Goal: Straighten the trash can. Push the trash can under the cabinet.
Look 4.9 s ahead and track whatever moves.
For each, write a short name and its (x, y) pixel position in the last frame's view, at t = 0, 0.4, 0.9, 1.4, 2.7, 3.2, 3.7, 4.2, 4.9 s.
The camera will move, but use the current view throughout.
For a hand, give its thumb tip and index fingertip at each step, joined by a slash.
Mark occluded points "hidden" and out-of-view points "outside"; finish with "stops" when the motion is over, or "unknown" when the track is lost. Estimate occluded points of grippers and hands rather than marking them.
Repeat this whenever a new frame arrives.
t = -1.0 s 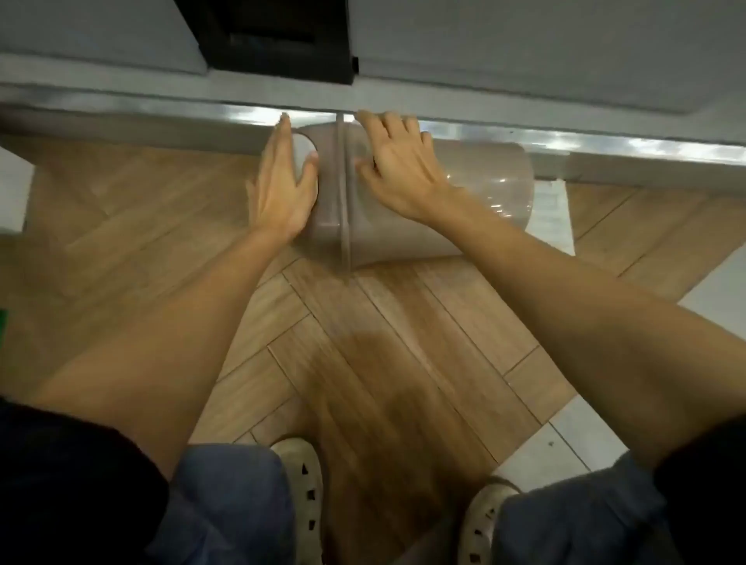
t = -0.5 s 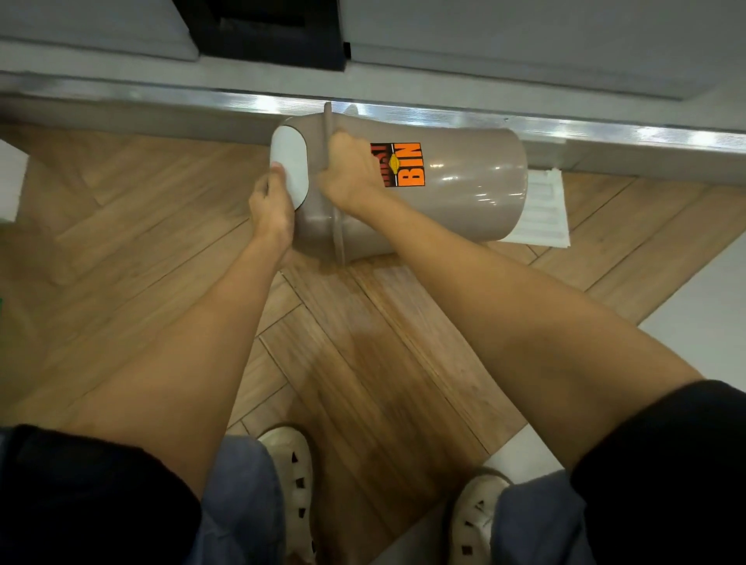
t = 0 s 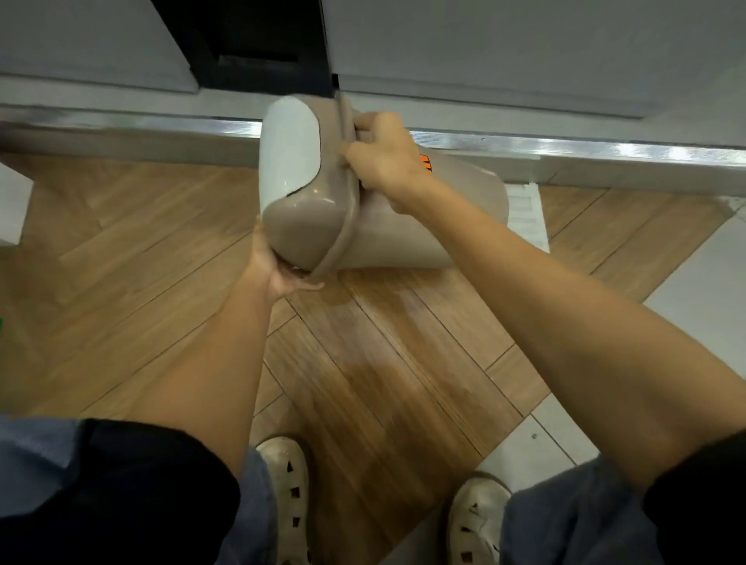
taupe trash can with white swing lid: (373, 200) (381, 177) (437, 199) (448, 217) (490, 227) (501, 205) (509, 189) (507, 157) (538, 147)
left hand: (268, 215)/(306, 231) (303, 169)/(325, 180) (358, 214)/(367, 222) (380, 182)/(389, 191) (453, 179)/(411, 178) (463, 156)/(436, 154) (470, 144)/(444, 147) (483, 94)/(453, 114) (523, 77)/(473, 100)
right hand: (350, 159)/(345, 155) (452, 124)/(473, 122) (521, 190)/(508, 185) (557, 239)/(533, 236) (578, 204)/(577, 197) (589, 167)/(585, 170) (593, 161)/(584, 161) (590, 103)/(583, 121) (628, 94)/(622, 110)

